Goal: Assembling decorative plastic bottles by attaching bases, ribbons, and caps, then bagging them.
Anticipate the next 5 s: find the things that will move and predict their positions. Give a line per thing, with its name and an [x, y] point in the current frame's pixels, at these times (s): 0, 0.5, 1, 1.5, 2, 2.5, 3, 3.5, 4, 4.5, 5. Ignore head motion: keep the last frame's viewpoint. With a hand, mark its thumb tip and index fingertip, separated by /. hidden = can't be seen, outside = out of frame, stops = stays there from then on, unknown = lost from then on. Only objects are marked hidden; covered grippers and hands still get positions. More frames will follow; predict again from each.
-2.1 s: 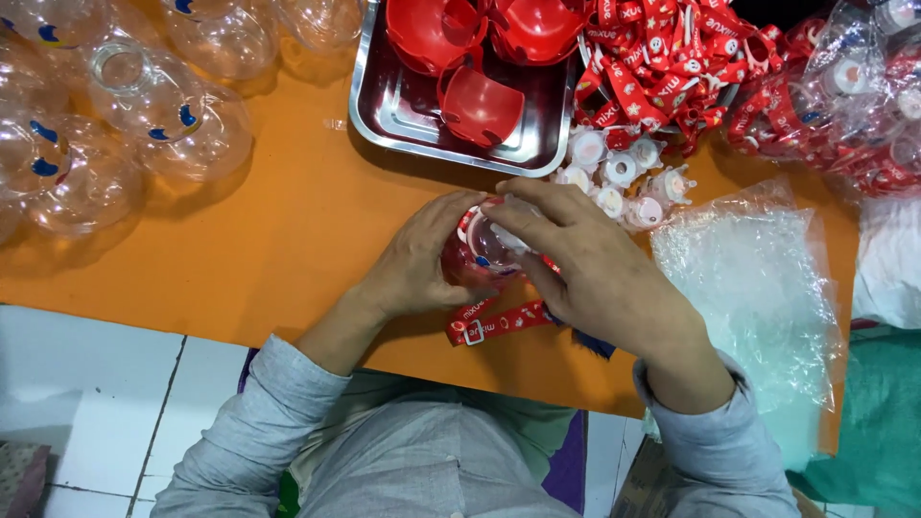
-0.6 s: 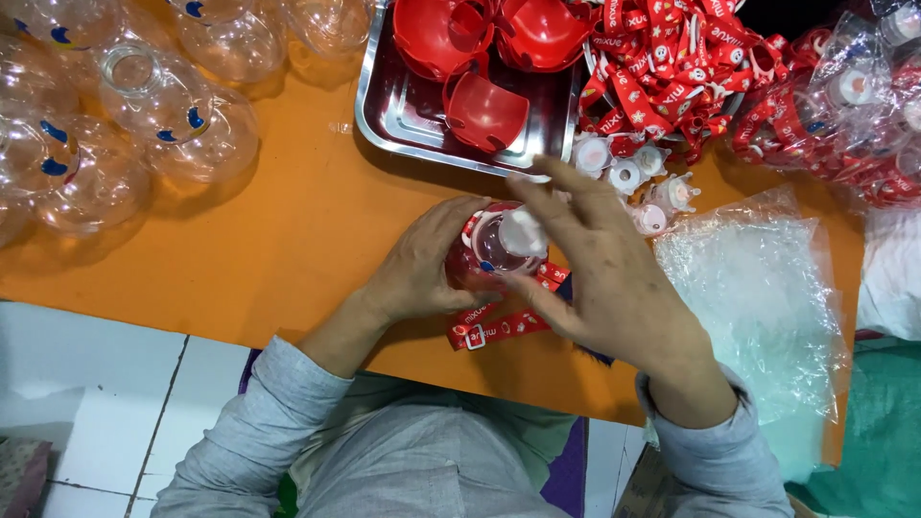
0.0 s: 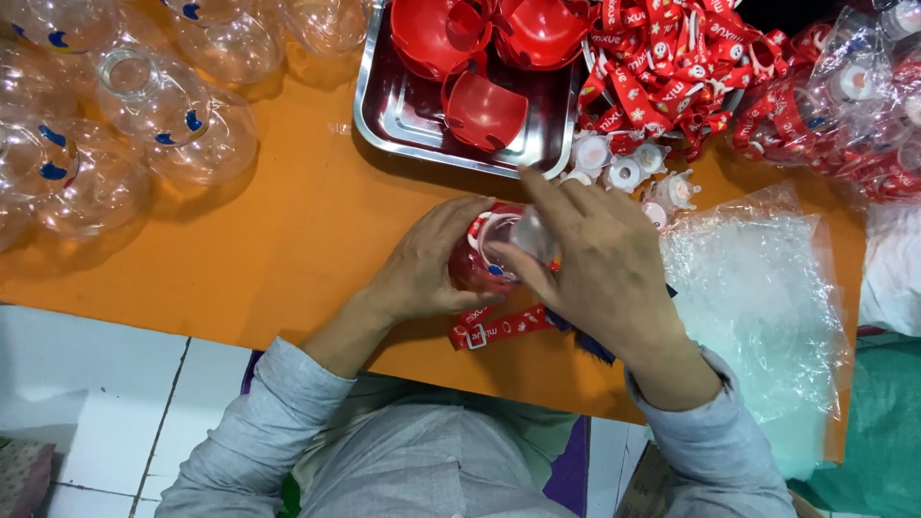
white crown-shaped cap: [530, 235] [524, 231] [529, 224] [529, 226] [527, 222] [525, 221] [530, 221] [521, 217] [511, 212] [519, 221] [519, 221]
red printed ribbon strap: [502, 327] [502, 327] [502, 327] [502, 327] [502, 327] [502, 327] [502, 327] [502, 327] [502, 327] [480, 340] [496, 335]
left hand: [500, 297]/[493, 203] [501, 295]/[488, 202] [486, 288]/[483, 195] [502, 289]/[488, 197] [506, 289]/[488, 197] [493, 286]/[483, 193] [503, 289]/[484, 194] [498, 287]/[483, 194] [491, 290]/[479, 185] [482, 357]/[496, 316] [456, 354]/[462, 346]
right hand: [484, 248]/[524, 174] [478, 255]/[510, 154] [505, 248]/[527, 152] [498, 241]/[510, 164] [489, 233]/[519, 151] [493, 252]/[516, 148] [494, 234]/[524, 150] [494, 233]/[523, 156] [557, 241]/[632, 161] [487, 348]/[487, 333] [518, 337]/[540, 297]

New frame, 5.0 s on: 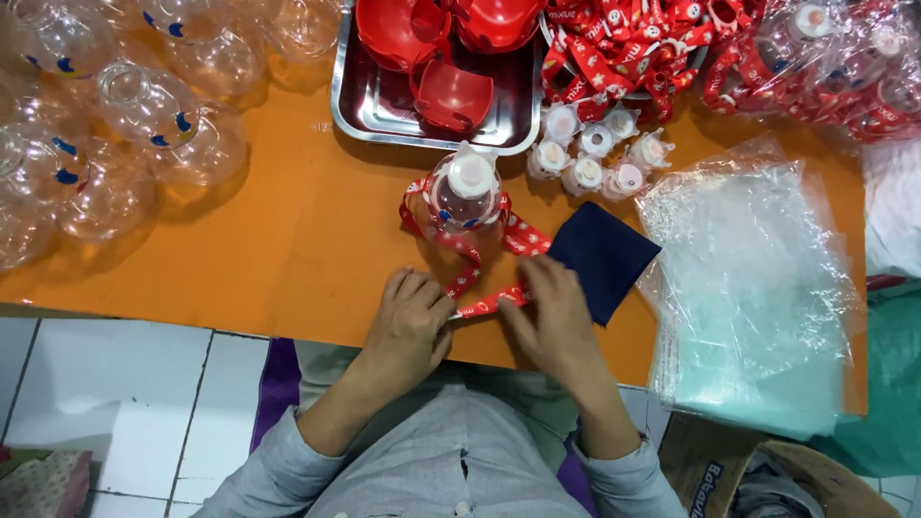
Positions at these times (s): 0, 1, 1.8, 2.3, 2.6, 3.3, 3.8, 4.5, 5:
red printed ribbon strap: [482, 305] [469, 277] [463, 75] [464, 139] [512, 188] [461, 253] [454, 253] [469, 241] [471, 240]
left hand: [444, 324]/[448, 315] [417, 271]/[442, 263] [398, 71]/[374, 87] [374, 139]/[375, 143] [386, 174]/[390, 177] [441, 267]/[450, 269] [454, 284]/[466, 278] [469, 270]/[477, 262] [461, 262]/[446, 247]
right hand: [499, 301]/[517, 260] [516, 280]/[496, 269] [552, 110]/[539, 110] [590, 169]/[570, 173] [588, 210]/[578, 204] [472, 282]/[472, 279] [465, 260]/[461, 267] [469, 270]/[475, 252] [503, 240]/[506, 226]

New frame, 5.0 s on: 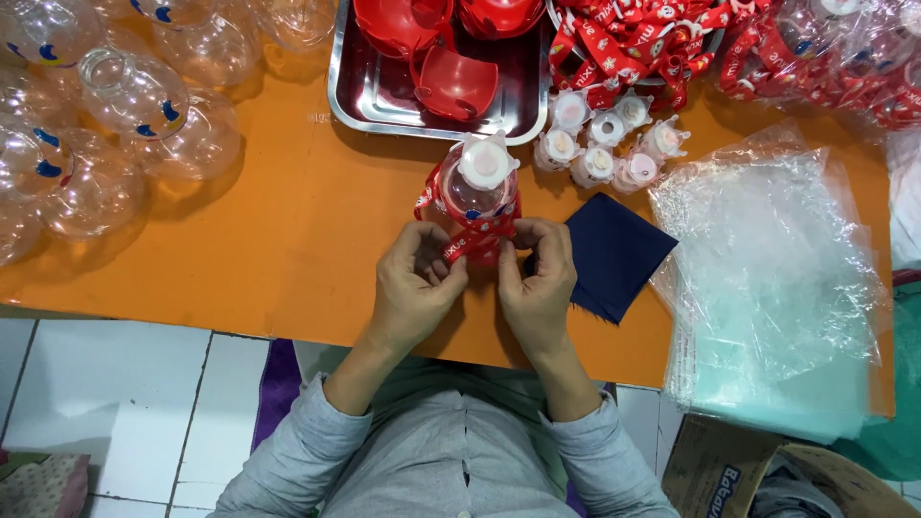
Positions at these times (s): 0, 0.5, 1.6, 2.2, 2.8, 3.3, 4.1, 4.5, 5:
clear plastic bag: hidden hidden [794, 275] [767, 270] [792, 287] [898, 237] [327, 283] [320, 224] [302, 227]
left hand: [466, 261]/[450, 245] [457, 248]/[442, 231] [466, 261]/[459, 257] [467, 261]/[462, 262] [470, 263]/[465, 261] [559, 378]/[553, 302] [333, 271]/[356, 266] [282, 259]/[281, 252] [355, 282]/[354, 255]
right hand: [510, 237]/[514, 223] [508, 237]/[525, 217] [755, 305]/[812, 295] [789, 328]/[791, 318] [877, 351]/[848, 340] [742, 337]/[728, 329] [478, 312]/[470, 296] [473, 286]/[478, 267] [490, 243]/[551, 178]

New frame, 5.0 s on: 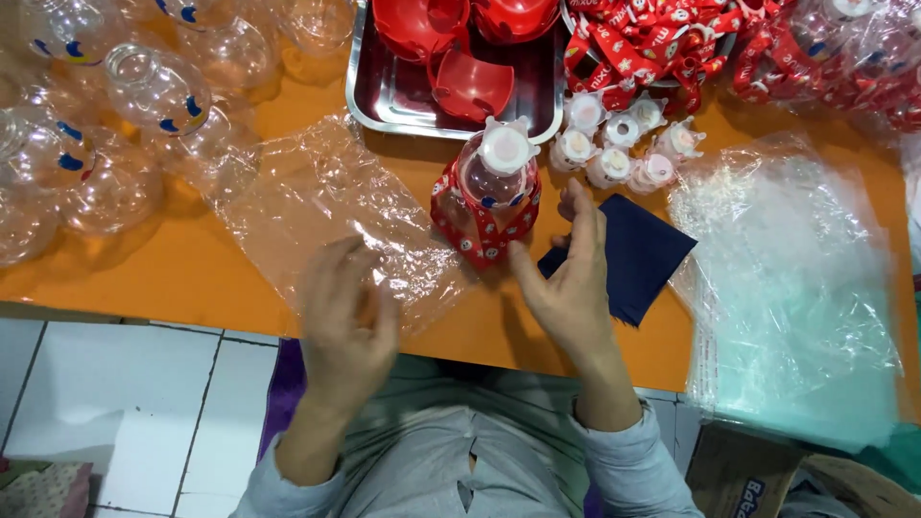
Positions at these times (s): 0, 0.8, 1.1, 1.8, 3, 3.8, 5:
clear plastic bottle with red base: [491, 191] [491, 191] [491, 191] [491, 205] [490, 219] [511, 241] [505, 345]
white crown-shaped cap: [505, 148] [505, 148] [505, 148] [501, 175] [424, 189] [437, 226] [473, 422]
red printed ribbon strap: [485, 233] [487, 225] [487, 230] [494, 239] [521, 232] [538, 247] [525, 339]
left hand: [380, 283]/[380, 256] [478, 262]/[486, 252] [474, 261]/[487, 248] [464, 251]/[463, 226] [497, 275]/[494, 231] [556, 303]/[526, 224] [551, 316]/[525, 256]
right hand: [514, 246]/[575, 181] [498, 275]/[497, 242] [479, 279]/[488, 245] [531, 245]/[546, 209] [559, 232]/[546, 190] [584, 227]/[546, 205] [513, 291]/[493, 238]

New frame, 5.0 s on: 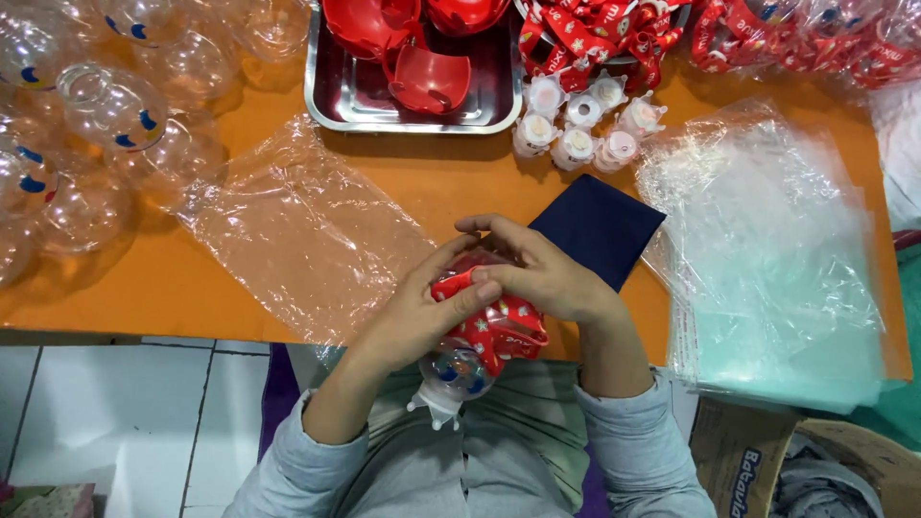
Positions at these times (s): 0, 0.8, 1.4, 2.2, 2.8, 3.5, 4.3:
clear plastic bottle with red base: [475, 328] [506, 283] [532, 277] [565, 298] [560, 340] [576, 365] [561, 313]
white crown-shaped cap: [437, 403] [510, 362] [538, 353] [566, 375] [577, 425] [594, 444] [584, 380]
red printed ribbon strap: [492, 319] [517, 273] [548, 276] [584, 306] [581, 354] [600, 376] [582, 324]
clear plastic bag: [302, 230] [302, 230] [302, 230] [394, 227] [403, 225] [396, 222] [392, 201]
left hand: [507, 292]/[487, 239] [519, 267]/[476, 212] [445, 272]/[414, 216] [442, 323]/[449, 301] [460, 297]/[452, 275] [482, 304]/[454, 263] [462, 264]/[456, 266]
right hand: [472, 272]/[454, 223] [542, 265]/[543, 213] [567, 218]/[545, 223] [625, 255]/[592, 247] [611, 308]/[560, 287] [631, 334]/[588, 313] [606, 283]/[551, 253]

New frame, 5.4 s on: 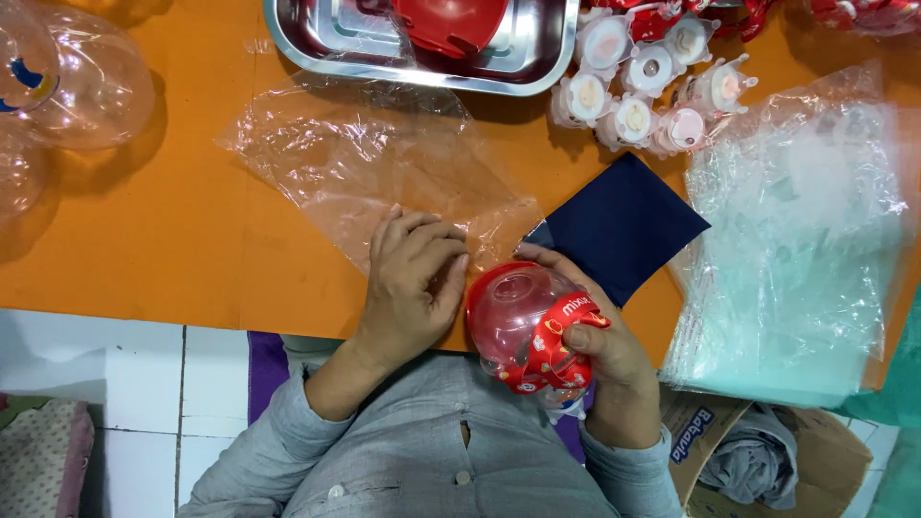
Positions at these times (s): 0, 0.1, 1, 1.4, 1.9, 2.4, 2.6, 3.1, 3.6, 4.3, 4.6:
clear plastic bottle with red base: [527, 328] [527, 330] [561, 336] [528, 348] [521, 330] [543, 334] [545, 332] [534, 310] [531, 313] [533, 292] [535, 280]
white crown-shaped cap: [566, 410] [566, 411] [587, 413] [569, 419] [567, 399] [582, 409] [579, 404] [547, 400] [541, 409] [545, 390] [541, 383]
red printed ribbon strap: [555, 350] [556, 353] [598, 362] [558, 368] [527, 339] [542, 349] [544, 344] [546, 326] [545, 335] [554, 310] [549, 305]
clear plastic bag: [377, 165] [375, 166] [396, 167] [403, 170] [399, 177] [454, 195] [458, 198] [486, 168] [470, 160] [505, 138] [544, 130]
left hand: [466, 258]/[467, 255] [464, 255]/[467, 252] [482, 282]/[468, 240] [476, 270]/[475, 261] [478, 288]/[477, 283] [495, 342]/[510, 335] [498, 352]/[518, 345] [515, 376]/[517, 349] [523, 349]/[521, 336] [533, 343]/[533, 343] [539, 340]/[538, 338]
right hand: [567, 344]/[522, 247] [571, 352]/[520, 249] [623, 357]/[552, 256] [571, 365]/[513, 268] [528, 355]/[546, 264] [527, 368]/[597, 210] [528, 358]/[551, 251] [540, 324]/[552, 239] [572, 321]/[544, 228] [576, 299]/[555, 215] [586, 286]/[561, 234]

